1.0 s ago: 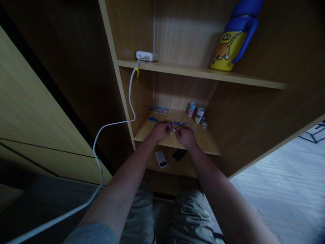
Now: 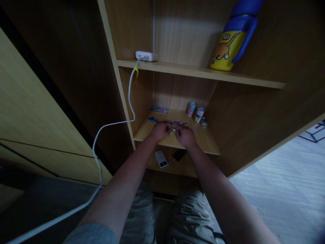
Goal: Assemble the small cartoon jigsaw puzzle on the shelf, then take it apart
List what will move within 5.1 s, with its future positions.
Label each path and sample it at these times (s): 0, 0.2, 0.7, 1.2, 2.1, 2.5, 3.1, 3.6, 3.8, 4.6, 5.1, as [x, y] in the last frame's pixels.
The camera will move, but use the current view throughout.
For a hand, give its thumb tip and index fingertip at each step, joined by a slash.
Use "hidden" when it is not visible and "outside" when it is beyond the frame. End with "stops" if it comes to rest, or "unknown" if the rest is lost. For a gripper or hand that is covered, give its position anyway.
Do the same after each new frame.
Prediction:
small yellow and white puzzle piece: [174, 129] [174, 129] [173, 129] [174, 129] [174, 129] [174, 128] [186, 123] [191, 122] [190, 122] [177, 129] [175, 130]
left hand: [171, 129]/[171, 130] [171, 130]/[171, 130] [171, 130]/[171, 130] [171, 130]/[170, 131] [171, 129]/[171, 130] [171, 127]/[170, 129] [171, 125]/[170, 124] [166, 121]/[165, 118] [167, 122]/[165, 121] [168, 131]/[172, 133] [170, 131]/[172, 134]
right hand: [177, 131]/[177, 132] [177, 131]/[177, 133] [177, 131]/[177, 132] [177, 131]/[177, 133] [178, 130]/[177, 132] [179, 129]/[177, 130] [188, 123]/[187, 124] [190, 123]/[191, 124] [191, 123]/[191, 124] [178, 129]/[177, 129] [178, 131]/[176, 130]

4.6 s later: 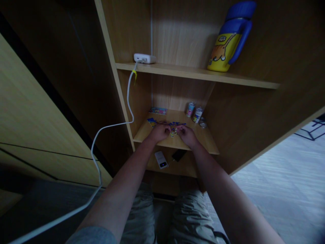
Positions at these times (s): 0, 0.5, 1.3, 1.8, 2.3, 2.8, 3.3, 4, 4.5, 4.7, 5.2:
left hand: [167, 132]/[172, 134] [169, 132]/[171, 135] [148, 113]/[148, 114] [161, 121]/[158, 118] unknown
right hand: [177, 130]/[176, 130] [177, 132]/[175, 131] [194, 125]/[192, 125] [203, 130]/[201, 132] [201, 132]/[200, 130] [199, 131]/[198, 129] [183, 131]/[182, 130] [172, 134]/[172, 133] [171, 133]/[174, 131] [170, 133]/[174, 131] [174, 131]/[175, 131]

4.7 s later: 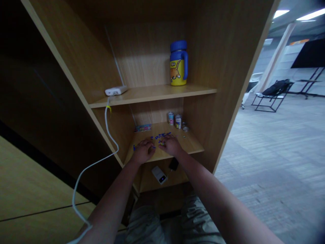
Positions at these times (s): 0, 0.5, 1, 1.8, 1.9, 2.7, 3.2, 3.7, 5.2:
left hand: [154, 149]/[154, 148] [157, 143]/[157, 143] [162, 145]/[160, 145] [158, 143]/[156, 144] [158, 143]/[156, 144] [160, 146]/[157, 146] [159, 147]/[158, 147] [156, 143]/[154, 144] [159, 147]/[157, 147]
right hand: [159, 147]/[163, 143] [163, 144]/[163, 144] [163, 141]/[165, 141] [165, 139]/[166, 140] [167, 139]/[166, 139] [166, 140]/[167, 137] [161, 147]/[161, 146] [163, 145]/[163, 143] [160, 147]/[160, 145]

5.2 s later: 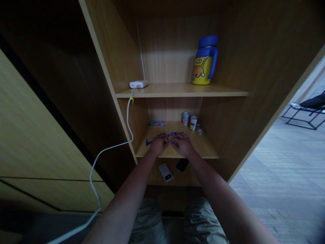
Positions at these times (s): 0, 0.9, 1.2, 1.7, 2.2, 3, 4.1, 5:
blue and yellow joined puzzle section: [148, 142] [148, 142] [148, 142] [148, 142] [158, 139] [161, 140] [165, 141] [169, 143]
left hand: [170, 144]/[168, 144] [169, 140]/[168, 140] [171, 142]/[169, 142] [167, 140]/[165, 141] [161, 140]/[156, 139] [162, 140]/[158, 139] [167, 142]/[165, 140] [169, 143]/[167, 142]

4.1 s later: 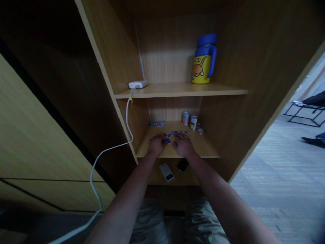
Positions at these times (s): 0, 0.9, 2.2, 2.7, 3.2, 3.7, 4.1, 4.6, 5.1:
left hand: [167, 141]/[165, 140] [169, 143]/[167, 142] [170, 143]/[167, 143] [170, 141]/[167, 142] [171, 141]/[169, 142] [163, 136]/[160, 134] [167, 138]/[165, 139] [170, 141]/[167, 144] [169, 140]/[166, 142]
right hand: [174, 142]/[173, 137] [170, 144]/[172, 141] [173, 144]/[173, 143] [175, 142]/[173, 141] [172, 143]/[172, 144] [175, 140]/[174, 137] [169, 148]/[172, 145] stops

